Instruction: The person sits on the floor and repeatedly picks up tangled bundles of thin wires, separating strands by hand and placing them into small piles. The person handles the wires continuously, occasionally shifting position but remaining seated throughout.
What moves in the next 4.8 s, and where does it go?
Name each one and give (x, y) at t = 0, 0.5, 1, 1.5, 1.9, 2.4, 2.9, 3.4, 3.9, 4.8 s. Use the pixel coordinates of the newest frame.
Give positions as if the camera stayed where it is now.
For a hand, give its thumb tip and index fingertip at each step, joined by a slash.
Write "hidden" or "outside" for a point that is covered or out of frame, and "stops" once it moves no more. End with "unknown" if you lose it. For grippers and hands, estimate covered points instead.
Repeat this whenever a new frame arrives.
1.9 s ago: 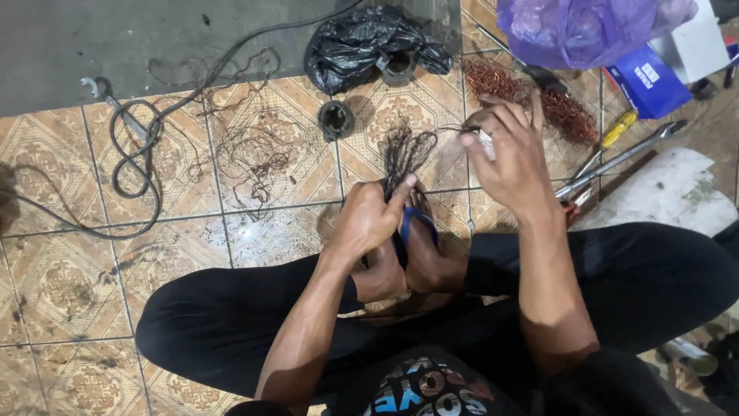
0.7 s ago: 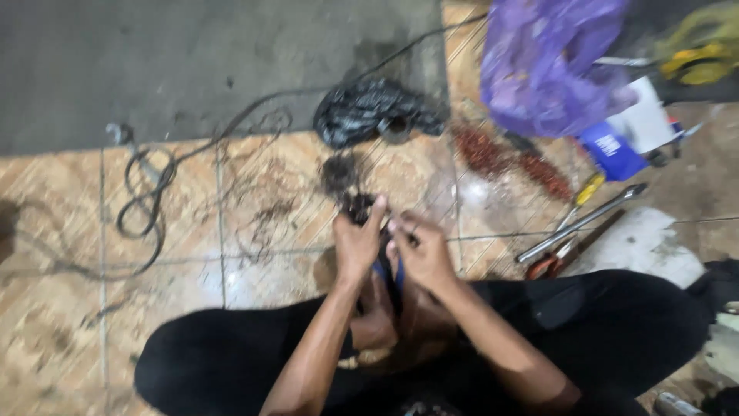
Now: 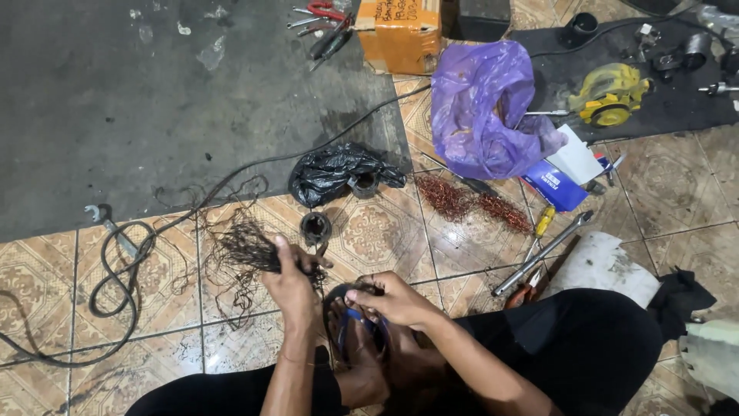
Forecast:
bundle of dark thin wire loops: (263, 251) (245, 251) (221, 255) (321, 240) (373, 265) (293, 242) (257, 240) (275, 247) (361, 264) (268, 240)
left hand: (275, 240)/(299, 262) (264, 239)/(294, 265) (228, 246)/(261, 268) (341, 259)/(338, 284) (385, 298)/(357, 312) (326, 250)/(325, 276) (288, 239)/(294, 263) (311, 243)/(319, 268) (384, 279)/(383, 297) (307, 238)/(303, 275)
right hand: (351, 291)/(354, 299) (367, 295)/(364, 298) (390, 292)/(388, 302) (399, 253)/(401, 260) (403, 245)/(406, 252) (413, 253)/(411, 258) (444, 208)/(437, 217) (391, 241)/(384, 251) (455, 207)/(447, 217) (504, 194)/(507, 186)

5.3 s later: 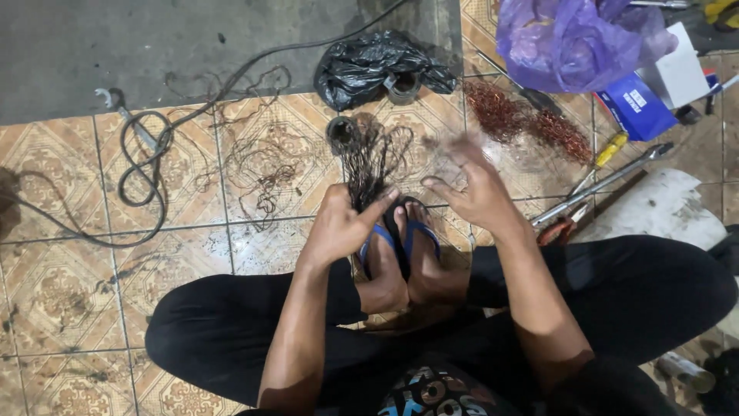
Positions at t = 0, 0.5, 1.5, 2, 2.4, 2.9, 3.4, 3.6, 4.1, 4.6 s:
bundle of dark thin wire loops: (368, 171) (355, 157) (349, 164) (411, 188) (411, 182) (394, 178) (433, 237) (399, 194) (482, 328) (410, 198)
left hand: (393, 188)/(373, 212) (379, 186)/(370, 205) (376, 194)/(368, 212) (417, 222)/(397, 242) (424, 215)/(406, 246) (393, 222)/(386, 227) (396, 272)/(392, 268) (384, 234)/(369, 245) (418, 337)/(435, 313) (406, 246)/(387, 243)
right hand: (423, 185)/(436, 129) (469, 162)/(464, 184) (409, 195)/(412, 207) (500, 139)/(489, 158) (482, 142)/(462, 149) (460, 205)/(475, 219) (426, 217)/(430, 226) (426, 248)/(456, 267) (449, 283)/(436, 288) (435, 265)/(448, 274)

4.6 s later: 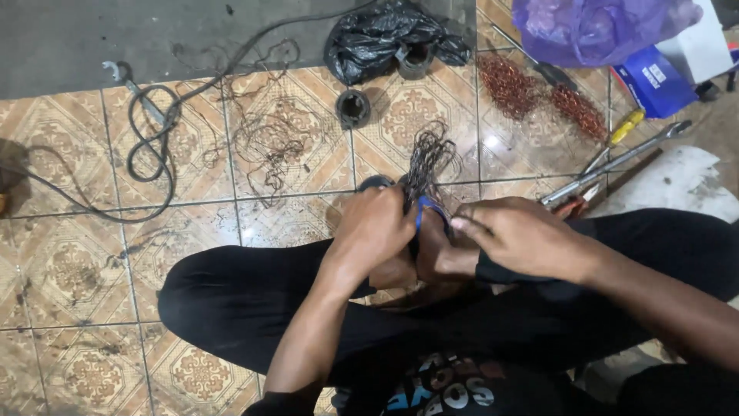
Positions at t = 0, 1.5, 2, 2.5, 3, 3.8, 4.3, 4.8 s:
bundle of dark thin wire loops: (424, 169) (403, 177) (458, 246) (456, 214) (534, 128) (537, 150) stops
left hand: (422, 215)/(401, 214) (406, 200)/(387, 210) (476, 262)/(454, 263) (435, 201)/(412, 172) (426, 204)/(400, 172) (435, 216)/(419, 181) (458, 259)/(428, 239) (457, 188)/(460, 185)
right hand: (452, 232)/(465, 242) (445, 197)/(445, 204) (458, 220)/(462, 214) (470, 225)/(470, 191) (542, 130)/(580, 99) (454, 197)/(455, 173) (731, 229)/outside outside

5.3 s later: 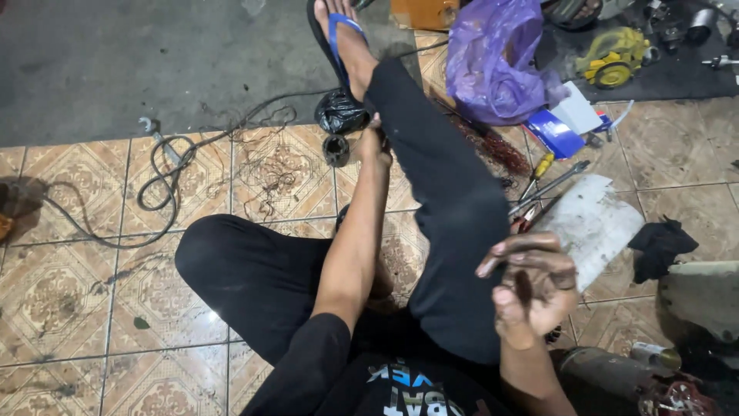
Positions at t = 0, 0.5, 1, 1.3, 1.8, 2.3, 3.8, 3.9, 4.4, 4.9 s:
loose thin wire strand: (256, 129) (256, 129) (256, 129) (256, 129) (255, 141) hidden (322, 144) (338, 143) (414, 142) (414, 146)
left hand: (385, 116)/(383, 116) (381, 122)/(383, 110) (316, 150)/(313, 158) (245, 186)/(239, 187) (234, 163)/(231, 168) outside/(248, 12) (293, 75)/(311, 77) (311, 81)/(327, 85) (404, 131)/(406, 136) (412, 146)/(412, 150)
right hand: (503, 287)/(520, 261) (501, 258)/(513, 233) (465, 225)/(482, 200) (453, 174)/(471, 145) (426, 129)/(434, 108) (428, 106)/(429, 86) (463, 91)/(469, 71) (453, 95)/(453, 80) (426, 99)/(420, 92) (419, 114)/(443, 74)

